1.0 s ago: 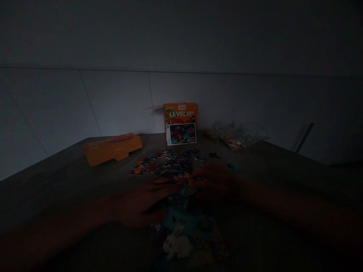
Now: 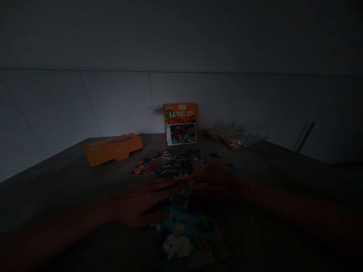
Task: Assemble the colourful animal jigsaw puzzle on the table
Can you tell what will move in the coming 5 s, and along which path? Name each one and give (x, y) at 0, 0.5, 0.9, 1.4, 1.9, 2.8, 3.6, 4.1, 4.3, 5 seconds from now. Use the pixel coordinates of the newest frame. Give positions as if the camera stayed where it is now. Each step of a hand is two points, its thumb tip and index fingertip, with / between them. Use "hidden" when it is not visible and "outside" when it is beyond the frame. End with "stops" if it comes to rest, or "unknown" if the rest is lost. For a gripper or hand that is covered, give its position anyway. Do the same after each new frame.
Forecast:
left hand: (164, 216)/(185, 187) (165, 217)/(186, 188) (165, 216)/(185, 189) (167, 215)/(184, 192) (166, 210)/(180, 190) (145, 165)/(142, 166) (152, 174)/(162, 168) (156, 177)/(167, 173) (155, 176)/(166, 174) (156, 193)/(174, 181)
right hand: (199, 194)/(194, 188) (200, 192)/(194, 189) (199, 190)/(193, 188) (200, 194)/(189, 191) (199, 193)/(185, 192) (201, 190)/(186, 192) (200, 191)/(186, 189) (201, 186)/(193, 189) (201, 185)/(195, 189) (201, 201)/(190, 197)

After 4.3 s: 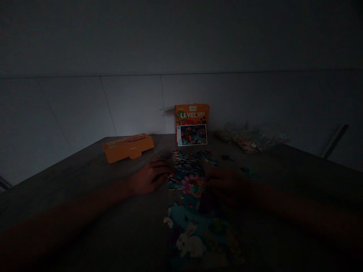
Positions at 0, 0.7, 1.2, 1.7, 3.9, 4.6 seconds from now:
left hand: (167, 175)/(177, 174) (168, 192)/(185, 182) (162, 166)/(164, 167) (163, 166)/(164, 166) (173, 155)/(176, 148) (171, 150)/(170, 150)
right hand: (213, 188)/(206, 191) (213, 203)/(201, 198) (236, 161)/(238, 160) unknown

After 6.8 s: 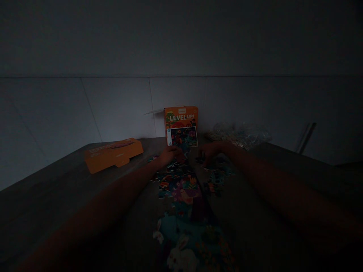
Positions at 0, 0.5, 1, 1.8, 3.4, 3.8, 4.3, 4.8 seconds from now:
left hand: (182, 150)/(180, 156) (182, 151)/(179, 156) (182, 151)/(180, 155) (183, 157)/(184, 160) (172, 148)/(170, 150) (164, 159)/(164, 159) (168, 167)/(167, 156) (165, 167)/(166, 156)
right hand: (205, 170)/(202, 162) (185, 152)/(188, 153) (184, 148)/(186, 154) (211, 136)/(206, 133) (190, 161)/(189, 158) (176, 161)/(174, 162) (174, 162)/(176, 162) (180, 160)/(180, 159)

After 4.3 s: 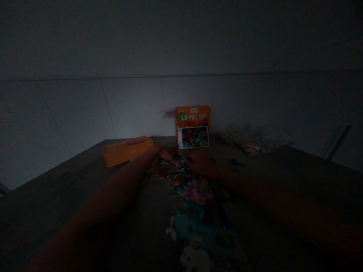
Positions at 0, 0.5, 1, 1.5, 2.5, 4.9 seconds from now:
dark blue patterned jigsaw piece: (164, 161) (163, 160) (165, 161) (160, 162) (151, 163) (151, 161)
left hand: (179, 166)/(177, 155) (175, 165)/(176, 154) (179, 165)/(185, 154) unknown
right hand: (185, 161)/(186, 161) (191, 159)/(191, 159) (190, 160)/(189, 161) (183, 163)/(184, 161) (196, 161)/(194, 158) (201, 140)/(201, 147)

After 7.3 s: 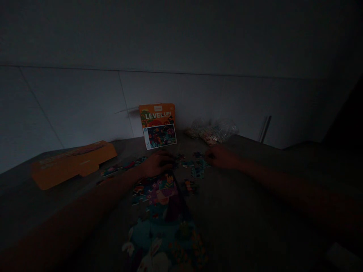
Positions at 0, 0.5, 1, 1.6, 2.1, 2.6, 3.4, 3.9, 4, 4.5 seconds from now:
teal jigsaw piece: (198, 172) (197, 170) (200, 168) (168, 164) (144, 191) (138, 205) (141, 211) (142, 215) stops
left hand: (172, 165)/(176, 163) (172, 165)/(176, 162) (172, 165)/(176, 163) (164, 159)/(168, 155) (141, 185)/(137, 187) (142, 190)/(138, 193) (142, 200)/(142, 197) (141, 209)/(143, 202) (140, 210)/(143, 198) (138, 210)/(145, 199)
right hand: (209, 159)/(208, 164) (198, 167)/(192, 168) (206, 168)/(204, 161) (171, 163)/(169, 155) (143, 186)/(141, 186) (141, 200)/(145, 193) (142, 202)/(153, 200) (142, 204)/(146, 202) (144, 200)/(148, 197) (146, 197)/(150, 198)

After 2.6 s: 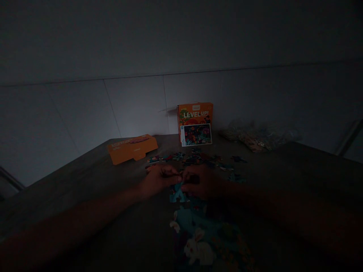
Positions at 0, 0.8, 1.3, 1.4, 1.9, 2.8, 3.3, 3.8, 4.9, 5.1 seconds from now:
teal jigsaw piece: (179, 193) (181, 200) stops
left hand: (183, 181)/(179, 183) (184, 190)/(183, 188) (183, 198)/(184, 192) (182, 198)/(184, 188) (179, 198)/(185, 190) (178, 194)/(180, 195) (176, 194)/(179, 196) (174, 197)/(171, 198) (168, 171)/(171, 170) (168, 171)/(170, 169)
right hand: (182, 190)/(185, 185) (183, 192)/(192, 192) (183, 194)/(186, 192) (184, 190)/(188, 189) (186, 188)/(189, 190) (191, 178)/(186, 181) (191, 190)/(186, 194) (192, 190)/(190, 195) (185, 182)/(182, 172) (186, 186)/(181, 174)

